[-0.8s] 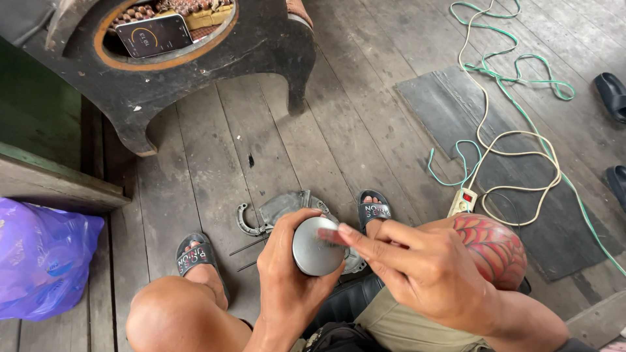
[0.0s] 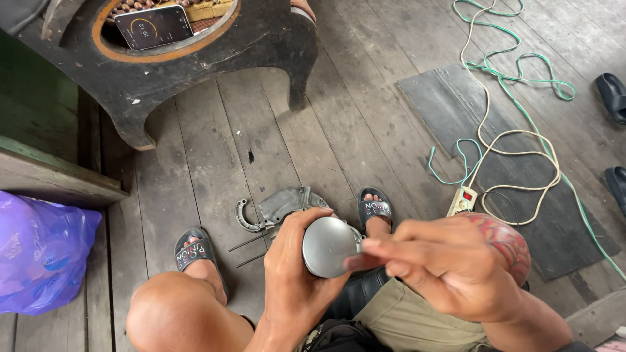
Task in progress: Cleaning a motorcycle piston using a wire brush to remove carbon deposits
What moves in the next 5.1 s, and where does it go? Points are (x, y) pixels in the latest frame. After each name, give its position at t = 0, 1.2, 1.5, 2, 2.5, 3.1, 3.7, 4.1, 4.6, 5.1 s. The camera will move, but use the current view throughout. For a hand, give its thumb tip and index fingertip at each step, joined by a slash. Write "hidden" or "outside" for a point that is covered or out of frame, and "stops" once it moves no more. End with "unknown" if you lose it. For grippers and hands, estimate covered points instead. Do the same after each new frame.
red-handled wire brush: (366, 261) (347, 248) (354, 228) (346, 262) (349, 244) (346, 257) (354, 224) (351, 234) (348, 250) (357, 218)
right hand: (390, 257)/(364, 239) (378, 256)/(351, 239) (380, 243)/(356, 221) (374, 261)/(350, 245) (378, 253)/(353, 236) (372, 260)/(348, 244) (381, 240)/(355, 219) (384, 240)/(357, 224) (382, 254)/(353, 239) (383, 235)/(357, 213)

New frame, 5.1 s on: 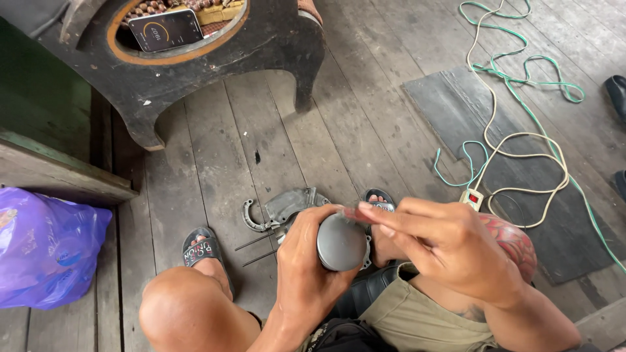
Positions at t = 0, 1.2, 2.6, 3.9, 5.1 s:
silver motorcycle piston: (342, 242) (343, 245) (341, 248) (342, 246) (316, 239)
red-handled wire brush: (362, 217) (357, 254) (357, 245) (357, 266) (418, 244)
right hand: (387, 234)/(362, 212) (389, 256)/(358, 242) (389, 253)/(360, 234) (389, 260)/(359, 247) (419, 257)/(406, 213)

